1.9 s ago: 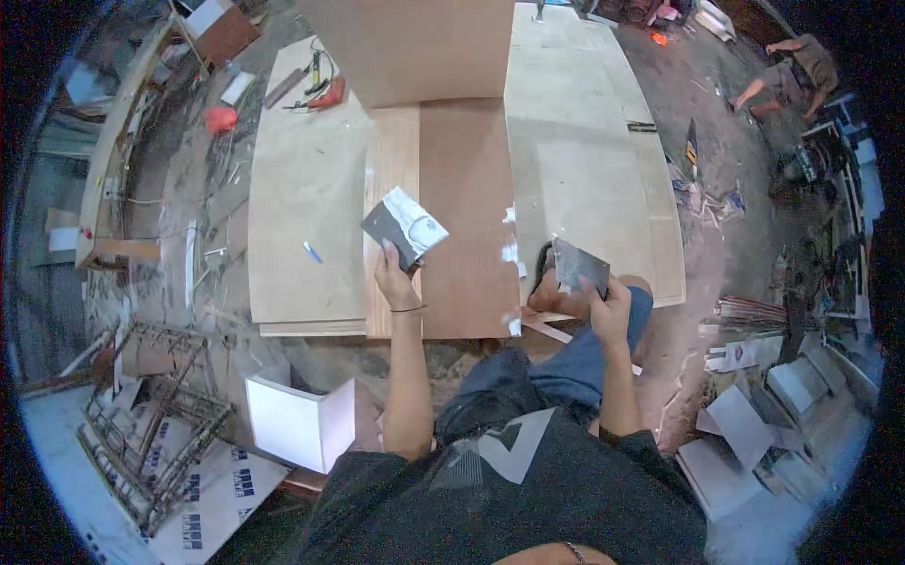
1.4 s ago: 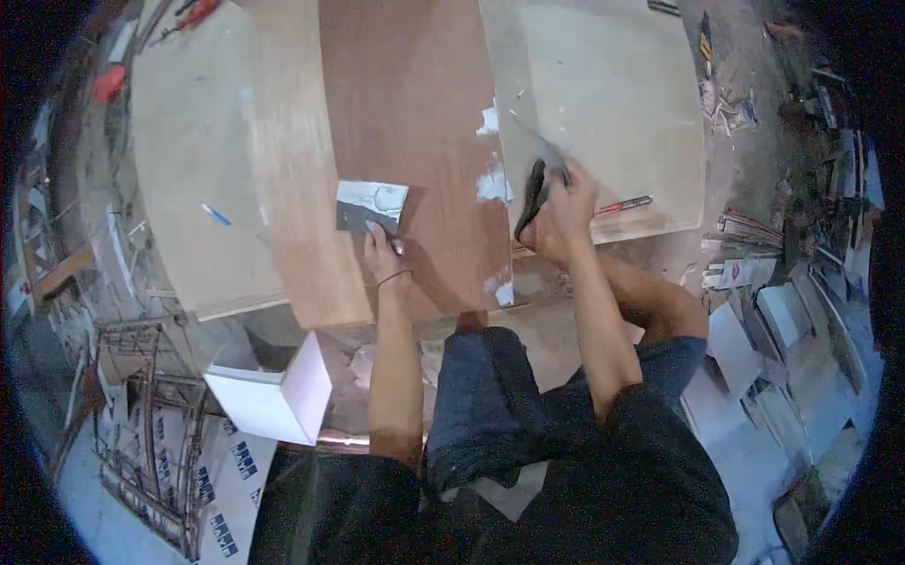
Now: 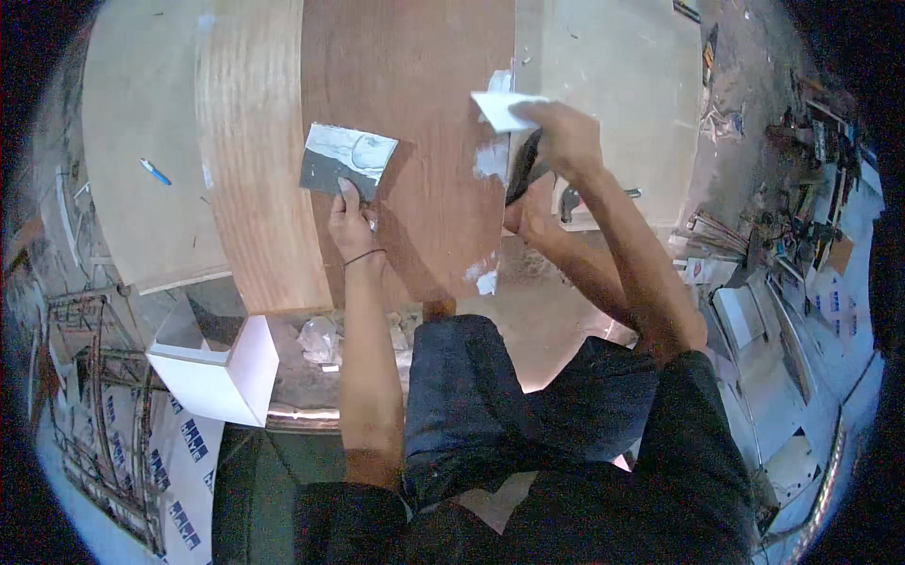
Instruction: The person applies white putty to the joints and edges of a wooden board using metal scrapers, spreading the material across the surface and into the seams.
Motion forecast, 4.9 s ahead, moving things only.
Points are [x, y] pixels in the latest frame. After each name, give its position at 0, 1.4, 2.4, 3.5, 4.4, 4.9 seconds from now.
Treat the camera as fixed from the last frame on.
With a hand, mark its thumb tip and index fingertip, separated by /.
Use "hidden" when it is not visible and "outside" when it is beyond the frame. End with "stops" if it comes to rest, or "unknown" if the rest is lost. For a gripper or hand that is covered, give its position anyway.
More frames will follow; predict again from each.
putty-loaded metal scraper: [346, 161] [344, 115] stops
shiny metal scraper: [509, 110] [521, 9] [525, 29] [520, 6] outside [510, 28]
left hand: [343, 178]/[360, 181] [345, 127]/[361, 137] [342, 124]/[362, 135] [346, 124]/[363, 136] stops
right hand: [549, 124]/[522, 104] [550, 27]/[532, 3] [547, 51]/[530, 18] [545, 23]/outside [555, 12]/outside [554, 39]/[529, 17]

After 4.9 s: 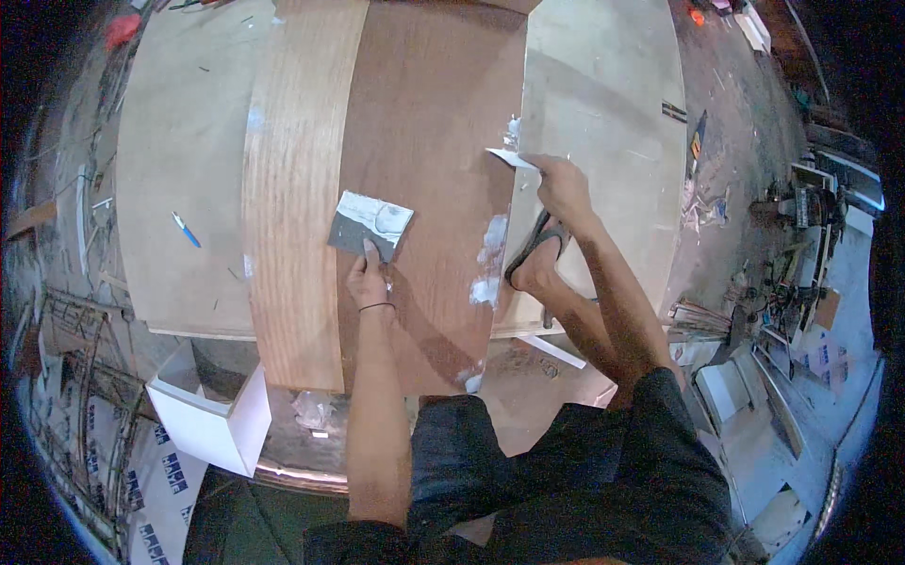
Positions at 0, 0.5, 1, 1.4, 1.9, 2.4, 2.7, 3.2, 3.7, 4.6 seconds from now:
shiny metal scraper: [513, 158] [522, 132] [528, 133] [517, 158] [520, 144] [512, 125] [509, 163] [513, 220] [506, 254] [515, 131]
left hand: [370, 237]/[381, 245] [370, 236]/[385, 247] [368, 234]/[383, 243] [365, 235]/[381, 245] [365, 236]/[382, 247] [365, 237]/[378, 243] [367, 235]/[382, 240] [365, 226]/[376, 230] [363, 225]/[371, 228] [366, 227]/[378, 232]
right hand: [549, 171]/[530, 149] [546, 153]/[529, 125] [556, 159]/[540, 131] [554, 165]/[529, 146] [550, 156]/[530, 131] [547, 135]/[526, 116] [544, 162]/[519, 153] [536, 245]/[523, 214] [531, 268]/[515, 239] [541, 160]/[526, 133]

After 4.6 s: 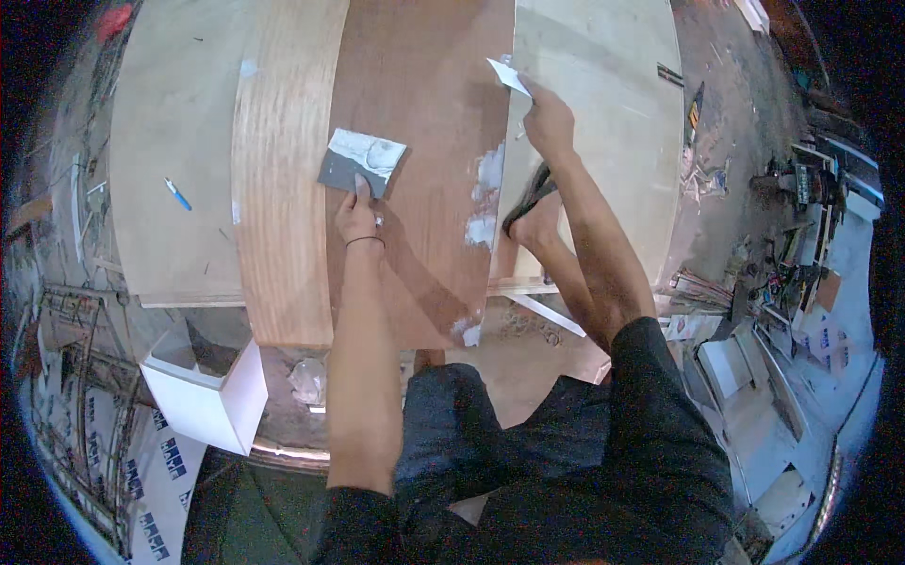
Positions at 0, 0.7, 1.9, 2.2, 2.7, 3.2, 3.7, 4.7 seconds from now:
putty-loaded metal scraper: [361, 162] [371, 163] [359, 166] [372, 156] [372, 183] [377, 226] stops
shiny metal scraper: [511, 78] [512, 59] [492, 203] [502, 185] [525, 251] [507, 230] [500, 240] [491, 289]
left hand: [361, 171]/[374, 178] [367, 173]/[382, 184] [363, 170]/[371, 175] [363, 165]/[373, 176] [368, 196]/[378, 206] [374, 239]/[385, 250] [365, 241]/[374, 249] [368, 242]/[377, 250]
right hand: [538, 105]/[521, 79] [540, 84]/[522, 54] [518, 213]/[510, 185] [526, 202]/[505, 174] [520, 271]/[518, 258] [518, 247]/[516, 224] [520, 252]/[503, 223] [522, 293]/[500, 271]

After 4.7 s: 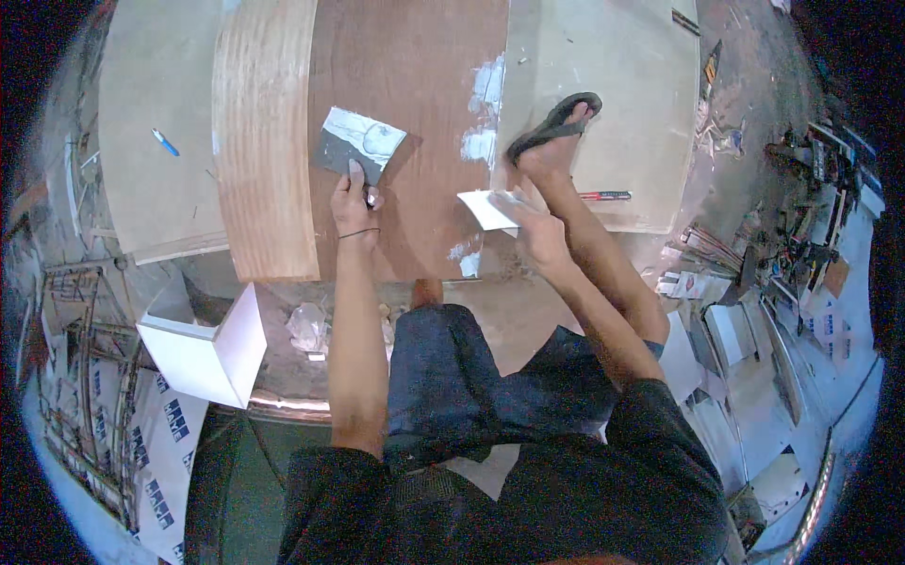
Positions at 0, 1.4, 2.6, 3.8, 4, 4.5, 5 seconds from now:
putty-loaded metal scraper: [358, 145] [370, 145] [376, 113] [341, 62] [336, 67] [346, 70] [349, 75]
shiny metal scraper: [491, 209] [518, 194] [459, 201] outside outside outside outside
left hand: [352, 157]/[363, 166] [363, 162]/[371, 172] [351, 121]/[357, 120] [330, 75]/[341, 81] [324, 79]/[337, 88] [333, 83]/[348, 89] [340, 88]/[353, 97]
right hand: [525, 215]/[500, 189] [534, 203]/[527, 179] [502, 201]/[475, 180] outside outside outside outside

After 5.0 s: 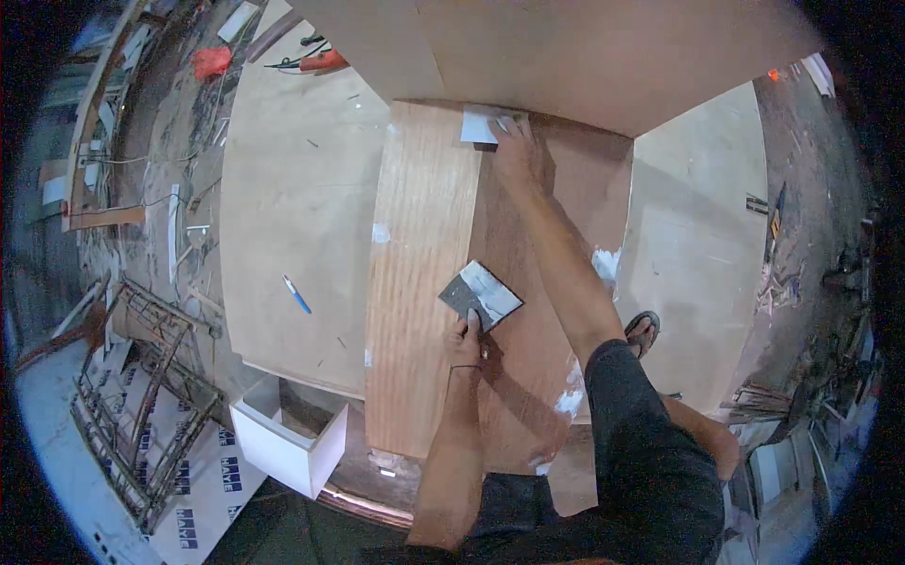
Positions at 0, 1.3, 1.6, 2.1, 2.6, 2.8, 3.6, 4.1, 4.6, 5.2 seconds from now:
shiny metal scraper: [489, 126] [512, 154] [563, 136] [553, 147] [556, 124] [555, 145] [629, 155] [635, 160] [646, 175] [664, 186]
right hand: [508, 141]/[496, 118] [545, 164]/[534, 148] [569, 151]/[570, 128] [569, 158]/[560, 136] [571, 138]/[563, 124] [584, 155]/[566, 137] [650, 172]/[636, 147] [657, 181]/[643, 155] [669, 187]/[652, 165] [677, 202]/[667, 176]

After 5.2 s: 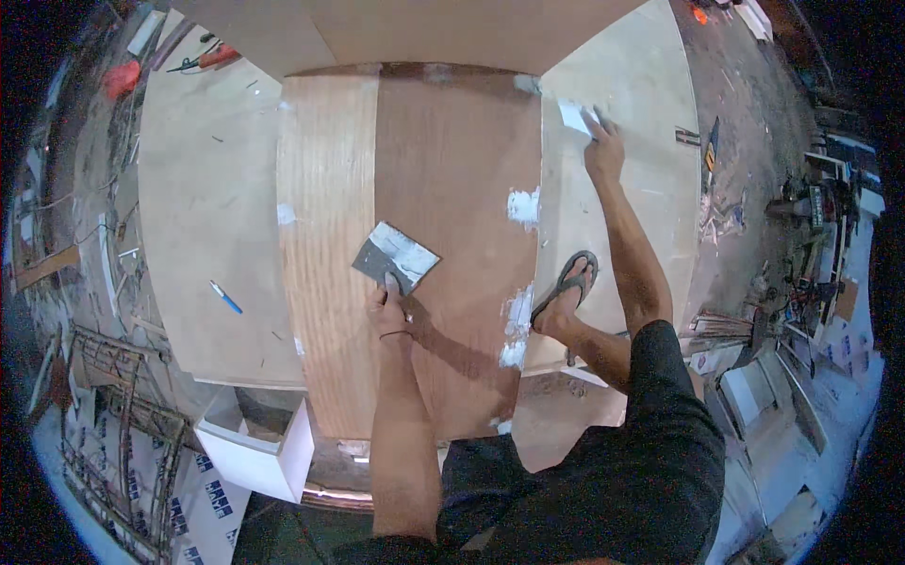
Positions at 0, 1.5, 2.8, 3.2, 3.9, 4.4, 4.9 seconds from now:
putty-loaded metal scraper: [394, 258] [391, 250] [386, 252] [388, 239] [383, 231] [405, 273] [492, 377]
shiny metal scraper: [578, 117] [536, 256] [520, 296] [524, 301] [515, 322] [556, 379] [524, 364]
left hand: [391, 271]/[402, 277] [389, 263]/[396, 267] [384, 260]/[391, 262] [377, 252]/[383, 251] [377, 240]/[387, 248] [395, 285]/[399, 280] [477, 385]/[475, 379]
right hand: [595, 132]/[580, 107] [557, 276]/[546, 243] [557, 303]/[538, 284] [544, 318]/[534, 294] [540, 335]/[524, 315] [556, 389]/[556, 376] [546, 380]/[537, 367]

